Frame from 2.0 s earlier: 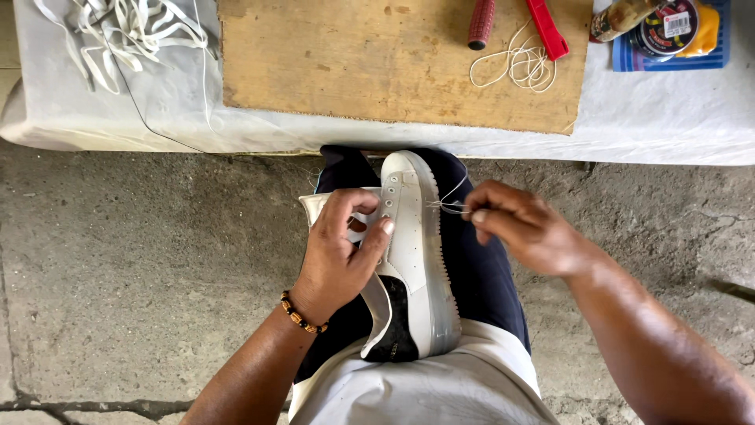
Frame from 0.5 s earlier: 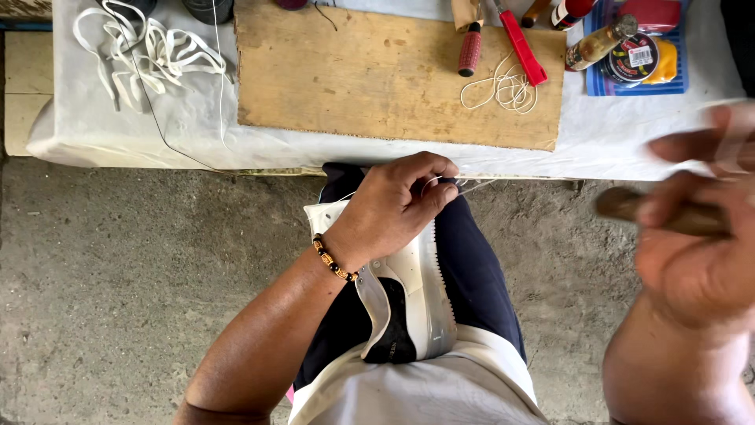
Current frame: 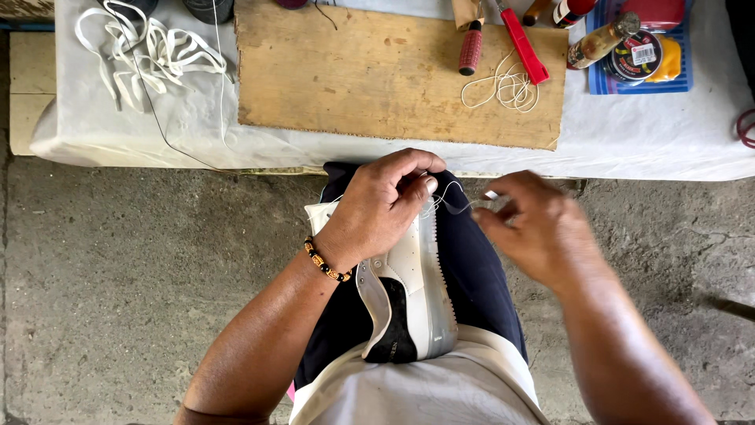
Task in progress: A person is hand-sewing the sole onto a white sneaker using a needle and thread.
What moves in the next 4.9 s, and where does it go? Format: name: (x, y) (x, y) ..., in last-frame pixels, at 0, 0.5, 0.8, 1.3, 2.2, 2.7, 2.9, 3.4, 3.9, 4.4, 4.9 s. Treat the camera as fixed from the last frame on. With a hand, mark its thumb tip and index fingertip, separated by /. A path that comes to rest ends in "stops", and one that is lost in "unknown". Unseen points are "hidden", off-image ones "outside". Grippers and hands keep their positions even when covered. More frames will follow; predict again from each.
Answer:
wooden-handled sewing awl: (503, 205) (514, 194) (468, 219) (461, 221) (452, 226) (451, 228) (453, 229) (451, 228) (447, 228) (474, 209) (470, 243)
white stitching thread: (453, 196) (462, 180) (446, 181) (440, 191) (436, 193) (435, 195) (436, 195) stops
left hand: (431, 180)/(441, 169) (424, 182)/(435, 168) (443, 175)/(457, 163) (385, 189)/(382, 167) (361, 235)/(365, 221) (357, 228)/(353, 224) (355, 231)/(346, 229) (358, 230)/(361, 227) (338, 215)/(316, 223) (368, 242)/(350, 211) (420, 236)/(414, 226)
right hand: (480, 214)/(490, 199) (496, 189)/(504, 186) (445, 220)/(440, 187) (442, 224)/(442, 212) (423, 228)/(442, 235) (422, 232)/(443, 236) (423, 234)/(445, 236) (422, 232)/(444, 236) (418, 232)/(451, 239) (468, 201)/(467, 190) (460, 239)/(446, 210)

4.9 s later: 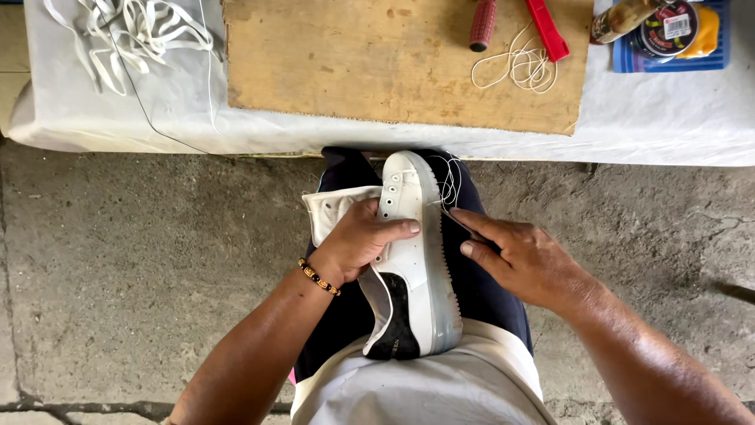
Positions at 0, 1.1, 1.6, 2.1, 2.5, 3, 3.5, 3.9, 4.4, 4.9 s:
wooden-handled sewing awl: (477, 235) (458, 217) (438, 212) (456, 210) (446, 212) (440, 209) (447, 218) (471, 221) (456, 212) (470, 214)
white stitching thread: (449, 185) (449, 185) (449, 185) (449, 185) (446, 172) (447, 171) (449, 187) (452, 202) (450, 208) (455, 210)
left hand: (423, 226)/(417, 215) (418, 229)/(409, 218) (413, 230)/(408, 218) (377, 213)/(376, 231) (339, 221)/(354, 223) (386, 220)/(408, 207) (381, 216)/(386, 192) (316, 204)/(321, 193) (315, 204)/(321, 183) (384, 219)/(388, 200)
right hand: (465, 232)/(451, 199) (477, 211)/(451, 199) (457, 208)/(431, 201) (464, 216)/(442, 197) (454, 215)/(440, 202) (434, 211)/(443, 211) (435, 222)/(449, 232) (467, 214)/(455, 220) (456, 208)/(447, 205) (474, 213)/(463, 208)

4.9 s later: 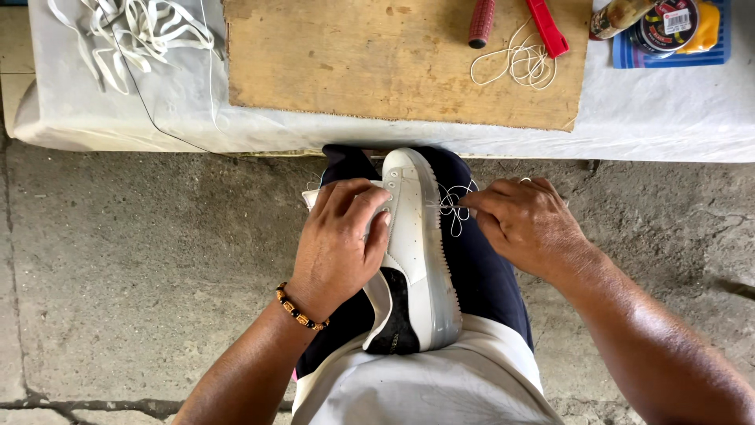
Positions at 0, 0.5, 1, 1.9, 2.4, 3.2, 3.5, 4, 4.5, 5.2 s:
wooden-handled sewing awl: (470, 210) (533, 238) (545, 247) (510, 193) (561, 221) (548, 218) (616, 200) (453, 198) (468, 192) (449, 207)
white stitching thread: (454, 207) (468, 203) (489, 187) (456, 152) (474, 192) (497, 174) (711, 136) (459, 151) (461, 157) (449, 172)
left hand: (383, 214)/(387, 196) (440, 213)/(450, 185) (470, 159)/(475, 150) (456, 101)/(471, 67) (462, 179)/(464, 188) (431, 139)/(439, 121) (376, 177)/(366, 180) (368, 218)/(373, 201) (355, 219)/(331, 240) (332, 199)/(308, 215)
right hand: (473, 209)/(462, 204) (532, 226)/(494, 220) (509, 273)/(500, 220) (472, 186)/(466, 179) (598, 162)/(579, 148) (550, 169)/(546, 154) (669, 138)/(642, 160) (435, 203)/(435, 184) (458, 205)/(451, 196) (416, 224)/(453, 226)

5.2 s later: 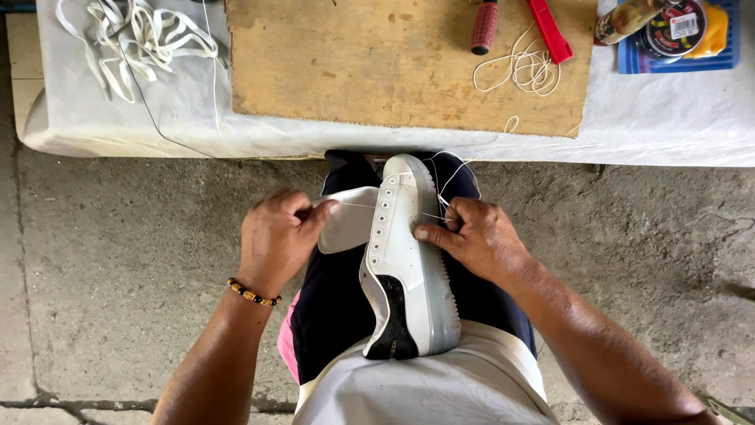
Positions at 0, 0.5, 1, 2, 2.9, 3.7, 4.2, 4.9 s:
wooden-handled sewing awl: (451, 213) (502, 209) (491, 217) (476, 231) (475, 239) (458, 224) (443, 221) (446, 217)
left hand: (334, 205)/(310, 220) (373, 230)/(353, 210) (446, 228)/(455, 191) (437, 179)/(436, 139) (425, 239)/(418, 224) (422, 240)/(411, 227) (416, 242)/(408, 229) (336, 230)/(341, 222)
right hand: (418, 229)/(455, 231) (481, 214)/(482, 193) (471, 226)/(448, 198) (475, 242)/(454, 241) (472, 238)/(453, 214) (481, 230)/(448, 217) (464, 225)/(432, 217) (456, 221)/(442, 210)

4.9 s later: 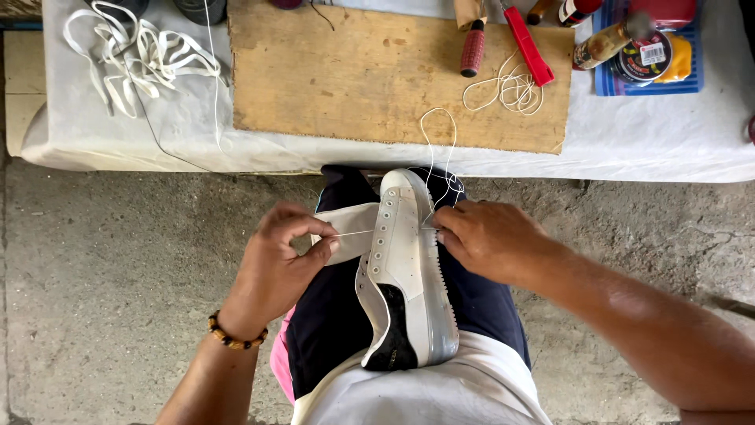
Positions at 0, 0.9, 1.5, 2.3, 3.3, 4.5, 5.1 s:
wooden-handled sewing awl: (440, 229) (436, 226) (503, 259) (451, 227) (523, 259) (473, 216) (442, 222)
white stitching thread: (441, 177) (443, 175) (447, 195) (442, 192) (452, 199) (481, 126) (426, 172)
left hand: (334, 242)/(338, 233) (385, 251)/(400, 238) (374, 237)/(380, 214) (346, 236)/(351, 213) (451, 185)/(458, 183) (497, 157)/(524, 125) (432, 104)/(475, 102)
right hand: (450, 233)/(436, 223) (426, 231)/(438, 229) (494, 221)/(490, 248) (450, 228)/(438, 222) (491, 265)/(483, 266) (443, 220)/(446, 194) (425, 231)/(420, 193)

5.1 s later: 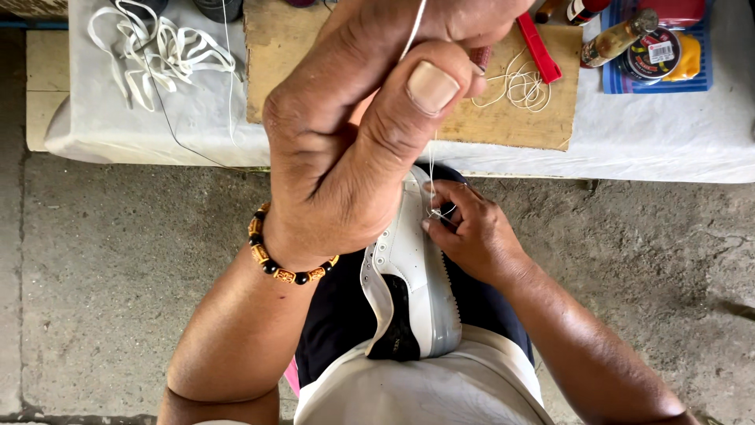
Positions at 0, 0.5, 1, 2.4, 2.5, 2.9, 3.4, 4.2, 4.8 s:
wooden-handled sewing awl: (447, 217) (488, 246) (585, 173) (451, 231) (451, 230) (472, 222) (469, 228) (458, 237) (436, 231)
white stitching thread: (432, 165) (451, 197) (495, 192) (434, 225) (432, 225) (435, 223) (450, 237) (438, 229) (438, 221)
left hand: (438, 80)/(478, 84) (439, 132)/(455, 104) (392, 147)/(390, 122) (361, 222)/(338, 215) (355, 207)/(327, 207) (360, 213)/(335, 205) (425, 244)/(422, 232) (423, 251)/(415, 238) (415, 248)/(407, 237)
right hand: (430, 226)/(426, 188) (478, 204)/(484, 181) (563, 160)/(574, 127) (421, 239)/(449, 237) (420, 238)/(449, 236) (443, 227)/(458, 222) (477, 234)/(457, 223) (481, 245)/(454, 232) (461, 233)/(429, 224)

